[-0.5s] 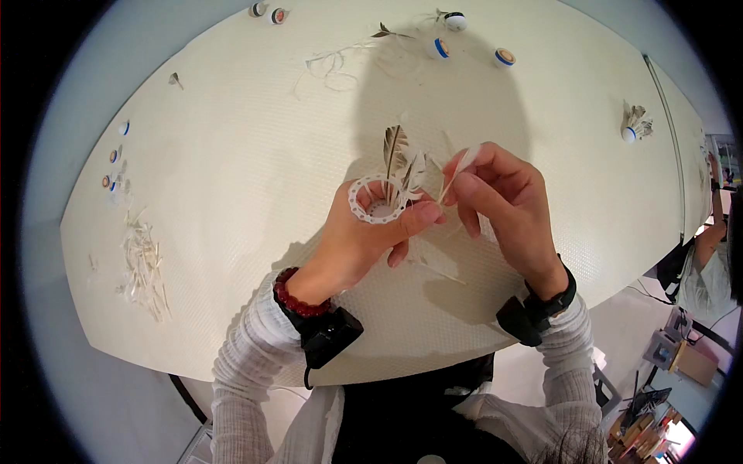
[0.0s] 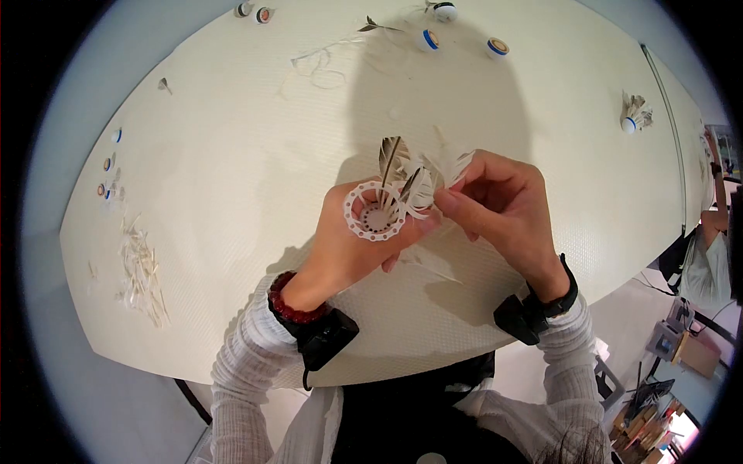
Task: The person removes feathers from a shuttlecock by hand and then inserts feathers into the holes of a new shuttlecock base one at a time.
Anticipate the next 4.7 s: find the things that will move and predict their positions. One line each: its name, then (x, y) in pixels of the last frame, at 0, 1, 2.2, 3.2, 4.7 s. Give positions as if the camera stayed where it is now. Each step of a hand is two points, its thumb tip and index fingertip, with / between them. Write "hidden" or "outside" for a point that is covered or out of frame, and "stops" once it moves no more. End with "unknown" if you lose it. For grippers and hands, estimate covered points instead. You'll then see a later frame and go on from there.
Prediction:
white plastic shuttlecock base with feathers: (376, 212) (370, 214) (352, 217) (352, 219) (405, 214)
white feather: (454, 176) (473, 171) (471, 189) (422, 210) (480, 193)
left hand: (426, 220)/(419, 220) (420, 216)/(420, 216) (404, 213)/(405, 211) (400, 205)/(403, 205) (415, 228)/(415, 175)
right hand: (442, 198)/(448, 200) (478, 164)/(479, 163) (453, 203)/(461, 184) (432, 223)/(432, 222) (456, 197)/(464, 188)

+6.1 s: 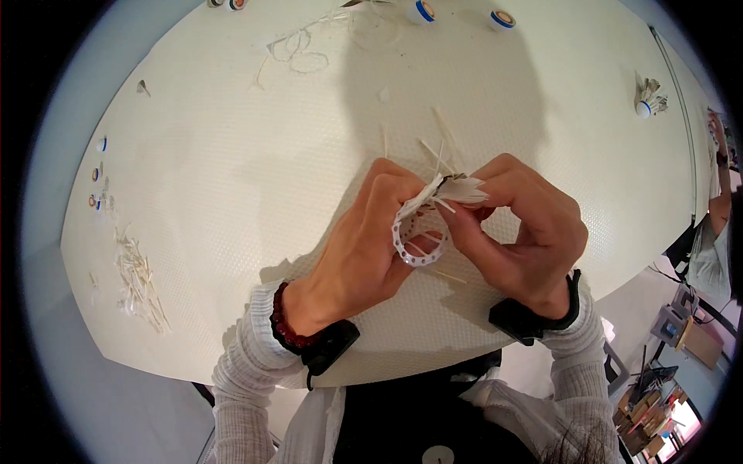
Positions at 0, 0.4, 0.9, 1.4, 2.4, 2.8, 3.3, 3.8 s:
white plastic shuttlecock base with feathers: (419, 229) (420, 223) (417, 235) (289, 145) (321, 153) (330, 158) (339, 197) (333, 211)
white feather: (447, 135) (447, 135) (447, 135) (447, 135) (447, 135) (461, 159) (442, 179) (446, 182)
left hand: (430, 236)/(430, 196) (429, 239)/(432, 196) (420, 246)/(417, 204) (329, 141)/(328, 130) (349, 165)/(345, 142) (358, 170)/(352, 146) (403, 199)/(377, 207) (397, 208)/(375, 202)
right hand: (450, 206)/(470, 204) (445, 201)/(463, 196) (536, 139)/(526, 124) (462, 171)/(467, 144) (480, 147)/(488, 126) (470, 158)/(482, 154) (485, 180)/(479, 169) (477, 193)/(454, 159)

